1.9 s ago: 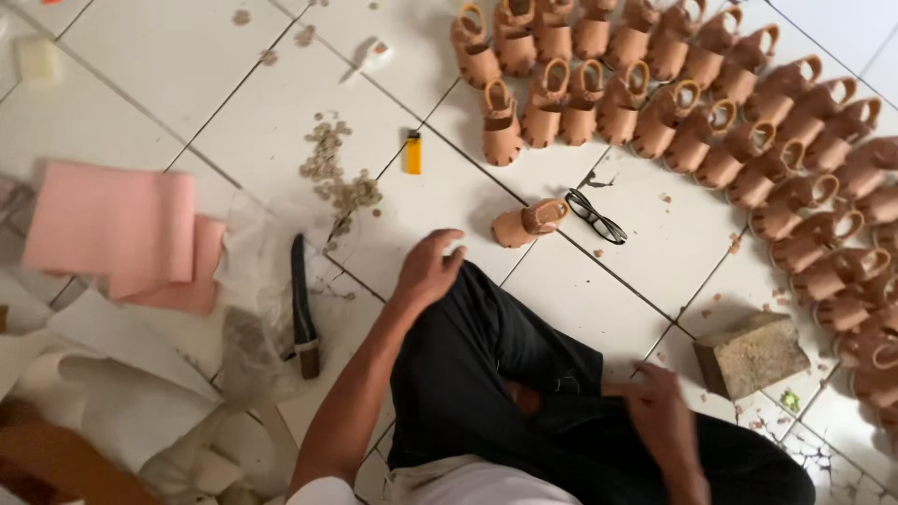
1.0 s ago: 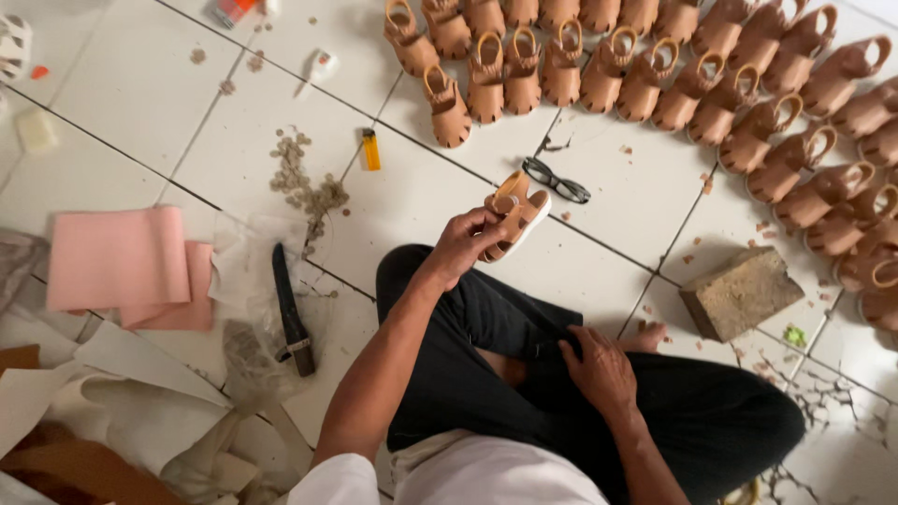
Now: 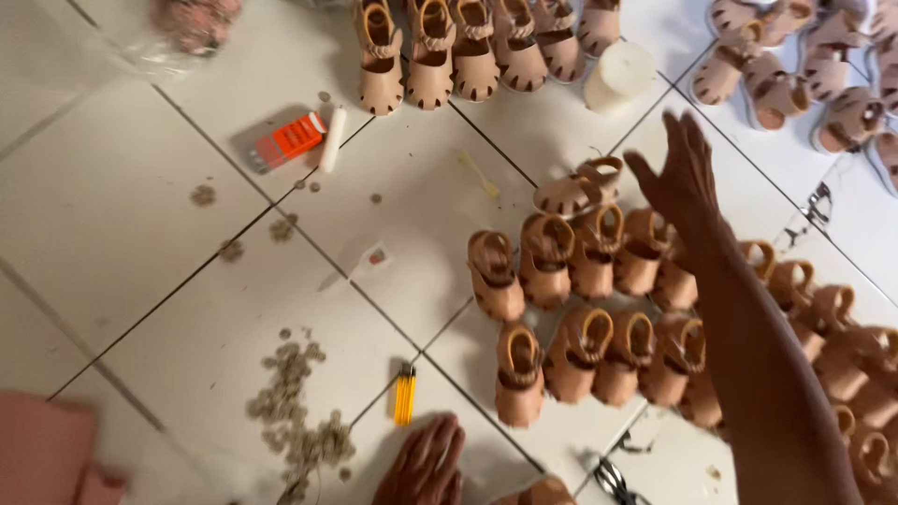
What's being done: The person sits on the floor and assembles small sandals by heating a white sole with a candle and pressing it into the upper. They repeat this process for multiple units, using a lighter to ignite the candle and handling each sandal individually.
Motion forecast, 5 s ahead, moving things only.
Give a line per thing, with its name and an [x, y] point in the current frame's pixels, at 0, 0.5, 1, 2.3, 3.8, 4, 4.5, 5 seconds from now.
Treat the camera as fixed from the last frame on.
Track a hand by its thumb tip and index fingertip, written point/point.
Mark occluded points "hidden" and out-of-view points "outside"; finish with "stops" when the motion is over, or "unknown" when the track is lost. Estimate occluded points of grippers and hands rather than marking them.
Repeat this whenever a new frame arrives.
small tan sandal with white sole: [536, 494] [536, 494] [536, 494] [536, 494] [531, 482] [541, 495] outside outside
translucent plastic jar: [615, 83] [623, 106] [673, 366] outside stops
round off-white jar lid: [627, 66] [629, 91] [695, 366] outside outside stops
left hand: [460, 449]/[459, 405] [482, 428]/[486, 386] [450, 441]/[458, 406] outside [496, 469]/[509, 446] [511, 481]/[524, 466] outside outside
right hand: [628, 157]/[675, 104] [601, 116]/[639, 68] [654, 377]/[715, 334] outside outside outside outside outside

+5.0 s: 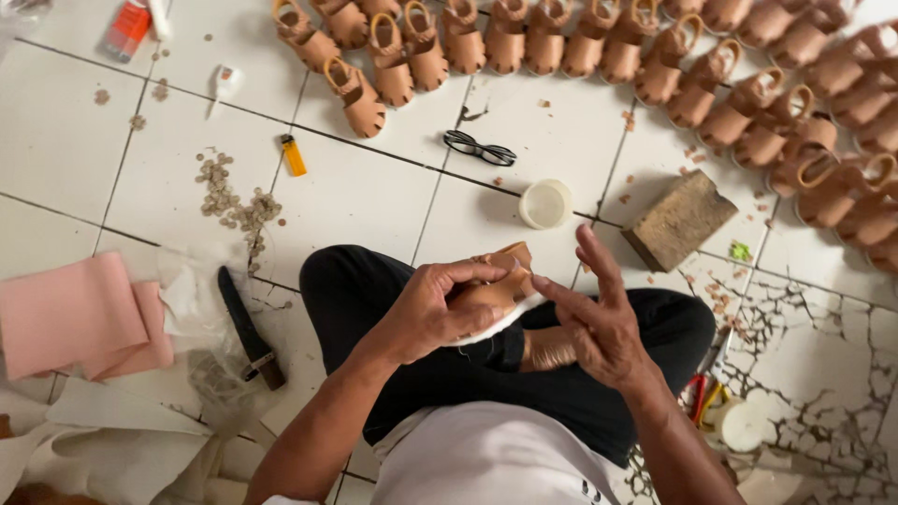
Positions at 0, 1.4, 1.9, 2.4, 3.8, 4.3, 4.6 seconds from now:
small tan sandal with white sole: [494, 292] [502, 338] [506, 345] [512, 316] [447, 251] [470, 261] [478, 268]
left hand: [496, 313]/[506, 275] [500, 372]/[520, 325] [502, 382]/[513, 353] [473, 310]/[481, 263] [415, 217]/[428, 208] [447, 227]/[454, 221] [457, 236]/[462, 232]
right hand: [565, 307]/[544, 283] [583, 330]/[548, 321] [557, 329]/[562, 256] [546, 329]/[555, 282] [523, 234]/[543, 228] [537, 329]/[524, 300] [529, 327]/[511, 295]

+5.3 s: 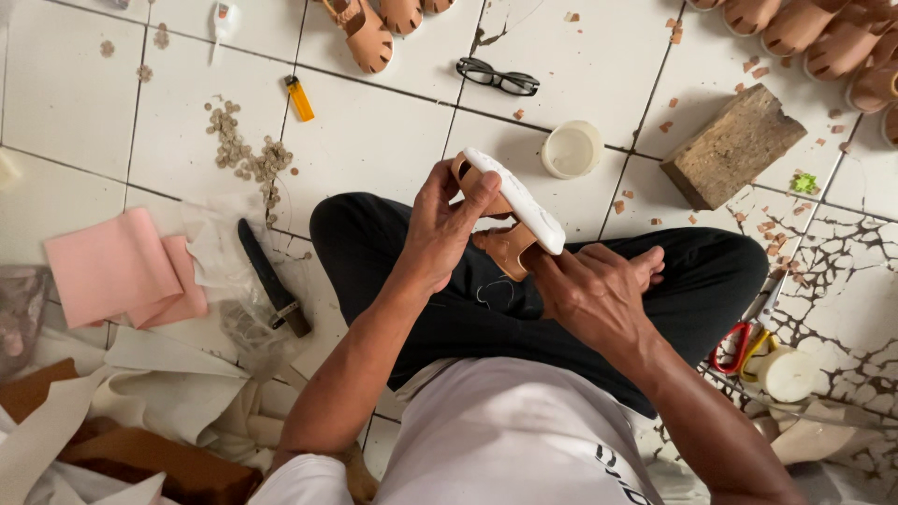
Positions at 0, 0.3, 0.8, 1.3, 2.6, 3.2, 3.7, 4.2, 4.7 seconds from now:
small tan sandal with white sole: [505, 210] [496, 199] [481, 197] [489, 190] [528, 215] [559, 228] [435, 159] [330, 57] [320, 64]
left hand: [493, 177]/[483, 164] [475, 168]/[476, 164] [455, 165]/[457, 158] [460, 158]/[467, 156] [472, 186]/[464, 164] [545, 296]/[552, 263] [452, 192]/[437, 154] [366, 73]/[317, 58] [576, 204]/[557, 131]
right hand: [542, 270]/[534, 254] [575, 273]/[563, 243] [539, 170]/[566, 139] [570, 231]/[570, 218] [549, 247]/[584, 200] [600, 197]/[607, 161] [589, 166]/[612, 117] [618, 202]/[651, 167] [604, 152]/[591, 164]

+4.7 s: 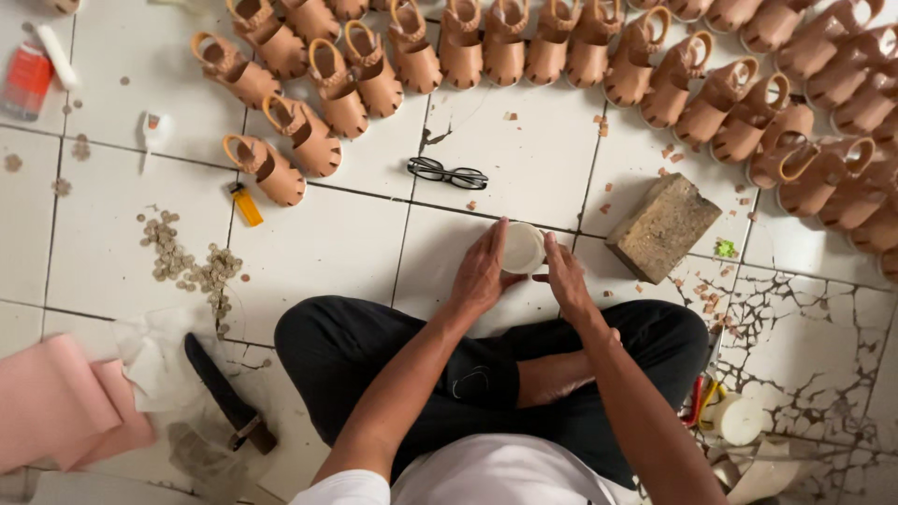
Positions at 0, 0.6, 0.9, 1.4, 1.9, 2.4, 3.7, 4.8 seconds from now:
translucent plastic jar: [522, 248] [505, 248] [494, 241] [505, 237] [505, 237] [513, 242] [514, 227] [120, 336]
round off-white jar lid: [738, 419] [738, 419] [740, 418] [743, 415] [789, 336] [509, 233] [501, 228] [97, 342]
left hand: [529, 277]/[504, 214] [510, 276]/[483, 214] [480, 265]/[458, 215] [423, 246]/[407, 228] [469, 232]/[464, 210] [508, 231]/[493, 209] [519, 257]/[503, 189] [172, 295]/[136, 292]
right hand: [550, 231]/[538, 235] [631, 308]/[644, 287] [765, 341]/[762, 342] [753, 375]/[798, 368] [726, 333]/[815, 330] [498, 259]/[526, 206] [549, 262]/[555, 279] [493, 250]/[488, 230]

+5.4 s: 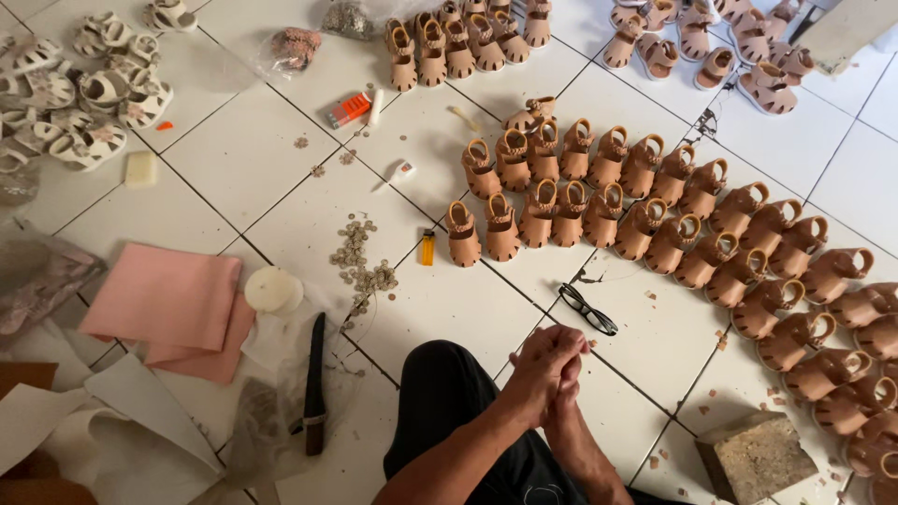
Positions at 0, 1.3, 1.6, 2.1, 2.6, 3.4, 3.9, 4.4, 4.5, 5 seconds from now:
white candle: [376, 108] [376, 108] [376, 108] [375, 106] [359, 144] [414, 244] [402, 278] [493, 362] [502, 373] [514, 394]
yellow lighter: [427, 247] [429, 250] [426, 254] [426, 254] [426, 254] [426, 254] [414, 285] [518, 369] [527, 384] [535, 413]
brown rectangular block: [756, 457] [756, 457] [756, 457] [756, 457] [756, 457] [756, 457] [756, 457] [767, 453] [772, 458] outside
left hand: [572, 334]/[586, 350] [447, 233]/[443, 229] [395, 181]/[383, 173] [389, 124]/[376, 106] [382, 156]/[373, 153] [426, 246]/[401, 243] [418, 282]/[400, 274] [505, 373]/[499, 361] [510, 385]/[503, 373] [519, 411]/[513, 395]
right hand: [577, 384]/[554, 342] [511, 337]/[518, 328] [504, 345]/[510, 323] [499, 362]/[509, 337] [501, 370]/[511, 340] [495, 346]/[504, 318] [599, 369]/[615, 349] [695, 414]/[795, 434] [707, 424]/[799, 459] outside

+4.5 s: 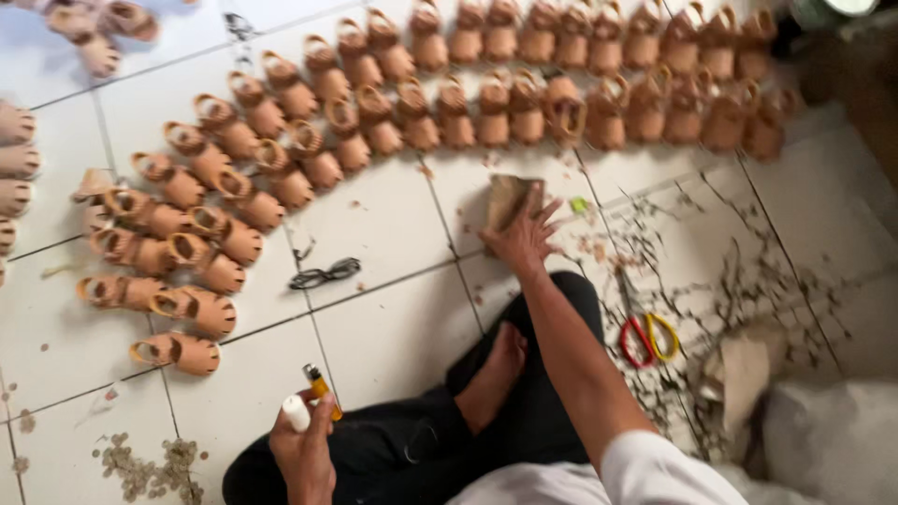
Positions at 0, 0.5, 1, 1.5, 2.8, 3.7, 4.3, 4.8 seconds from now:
white candle: [296, 414] [317, 417] [421, 352] [387, 359] [394, 315] [361, 273] [364, 277] [370, 280]
yellow lighter: [323, 393] [351, 400] [449, 349] hidden [425, 304] [439, 297] [434, 300] [431, 306]
brown rectangular block: [515, 208] [708, 242] [788, 325] [740, 344] stops
left hand: [326, 399]/[318, 395] [351, 406]/[342, 397] [445, 355]/[436, 347] [415, 355]/[417, 347] [427, 336]/[420, 314] [348, 275]/[356, 262] [353, 281]/[359, 265] [353, 280]/[360, 266]
right hand: [475, 231]/[536, 180] [659, 249]/[732, 233] [758, 281]/[810, 276] [374, 380]/[376, 359] [432, 306]/[429, 297] [439, 279]/[428, 270] [430, 283]/[429, 283] [429, 288]/[426, 288]

